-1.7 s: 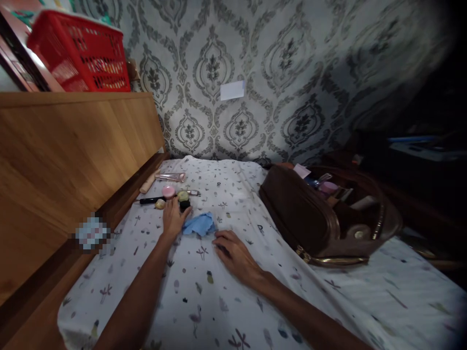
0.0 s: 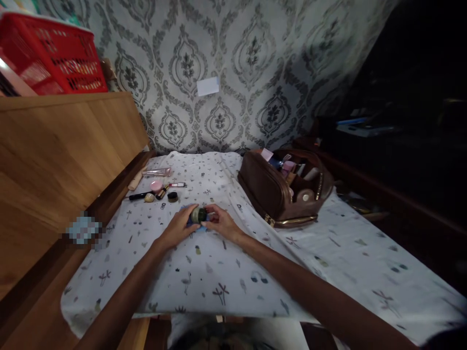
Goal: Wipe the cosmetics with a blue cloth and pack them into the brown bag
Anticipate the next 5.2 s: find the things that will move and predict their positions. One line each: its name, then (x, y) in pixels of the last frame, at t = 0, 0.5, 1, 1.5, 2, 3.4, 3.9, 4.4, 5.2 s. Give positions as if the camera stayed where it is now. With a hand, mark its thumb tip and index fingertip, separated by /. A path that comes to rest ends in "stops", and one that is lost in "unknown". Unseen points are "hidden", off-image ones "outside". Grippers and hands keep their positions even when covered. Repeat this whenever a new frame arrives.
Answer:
blue cloth: (194, 224) (183, 203) (200, 211) (205, 222) (208, 210) (221, 198) stops
green jar with dark lid: (199, 215) (208, 209) (202, 219) (212, 207) (216, 210) hidden hidden hidden (303, 182)
left hand: (199, 225)/(199, 206) (184, 209)/(187, 205) (203, 205)/(205, 212) (207, 206)/(208, 213) (212, 208)/(213, 205) (302, 199)/(304, 189) (299, 204)/(311, 201) (300, 206)/(310, 201) (295, 207)/(307, 200)
right hand: (201, 223)/(203, 210) (206, 213)/(209, 208) (204, 230)/(201, 211) (210, 217)/(210, 198) (208, 218)/(212, 204) (276, 247)/(264, 239) unknown

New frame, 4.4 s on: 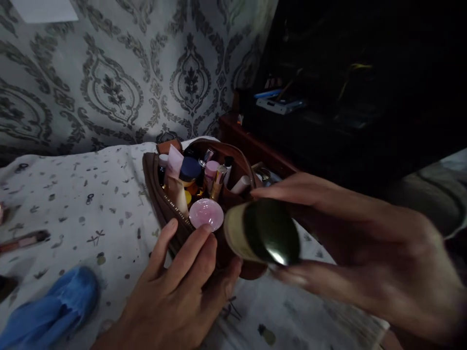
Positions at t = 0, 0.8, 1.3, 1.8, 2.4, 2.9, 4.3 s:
green jar with dark lid: hidden (223, 216) (223, 210) hidden hidden hidden (211, 191)
left hand: (221, 289)/(236, 260) (214, 288)/(232, 261) (215, 289)/(229, 261) (220, 293)/(229, 260) (213, 285)/(224, 259) (213, 288)/(223, 260) (121, 323)/(147, 298)

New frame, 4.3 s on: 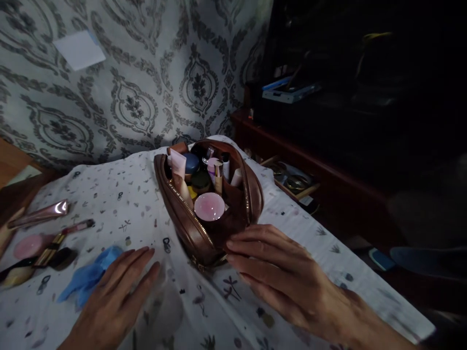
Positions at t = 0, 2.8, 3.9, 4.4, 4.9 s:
blue cloth: (89, 275) (89, 275) (89, 275) (89, 275) (102, 277)
pair of gold and black cosmetic tubes: (50, 251) (50, 251) hidden (115, 265) (133, 263)
left hand: (140, 282)/(158, 268) (55, 239)/(47, 228) (30, 269)/(32, 265) (67, 304)/(78, 286) (79, 294)/(93, 285)
right hand: (246, 272)/(226, 263) (105, 330)/(108, 344) (106, 330)/(106, 333) (84, 296)/(102, 278) (103, 290)/(119, 274)

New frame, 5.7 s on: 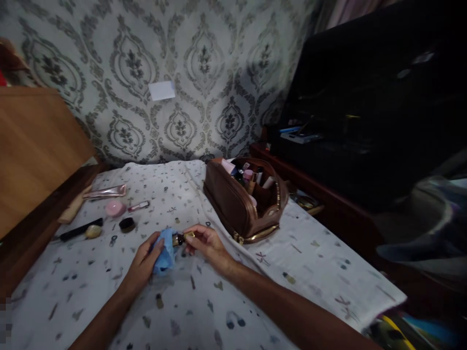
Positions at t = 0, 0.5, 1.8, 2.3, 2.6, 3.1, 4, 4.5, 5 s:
blue cloth: (165, 250) (160, 251) (156, 260) (173, 262) (167, 261) (165, 264) (165, 263) (165, 266) (171, 269)
pair of gold and black cosmetic tubes: (181, 238) (186, 238) (189, 240) (190, 265) (181, 256) (183, 255) (180, 263) (180, 263) (184, 266)
left hand: (164, 239)/(164, 236) (168, 245)/(163, 248) (166, 249)/(159, 257) (182, 249)/(179, 253) (172, 244)/(168, 254) (171, 242)/(164, 254) (172, 245)/(171, 242) (174, 249)/(173, 243) (180, 250)/(171, 256)
right hand: (186, 237)/(184, 236) (184, 235)/(186, 239) (178, 243)/(180, 241) (175, 267)/(184, 263) (177, 274)/(177, 248) (183, 262)/(178, 251) (177, 273)/(173, 254) (181, 273)/(174, 263) (180, 275)/(177, 261)

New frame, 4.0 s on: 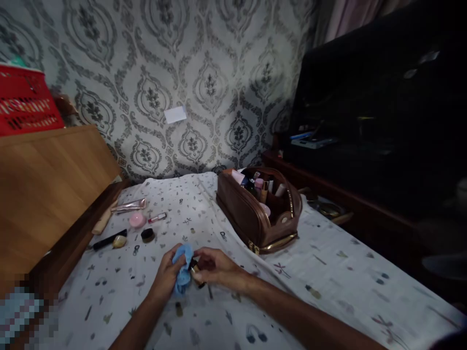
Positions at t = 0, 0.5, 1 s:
left hand: (188, 254)/(187, 252) (190, 257)/(189, 252) (196, 257)/(188, 265)

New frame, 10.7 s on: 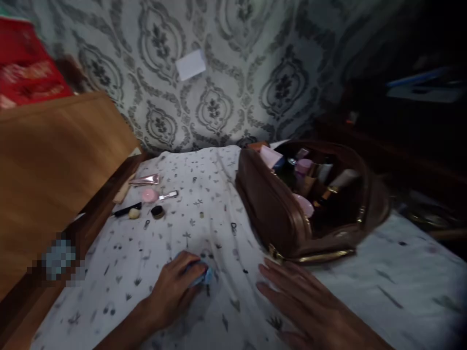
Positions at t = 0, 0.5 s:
blue cloth: (202, 274) (151, 263)
left hand: (197, 276)/(208, 270) (145, 265)/(156, 257)

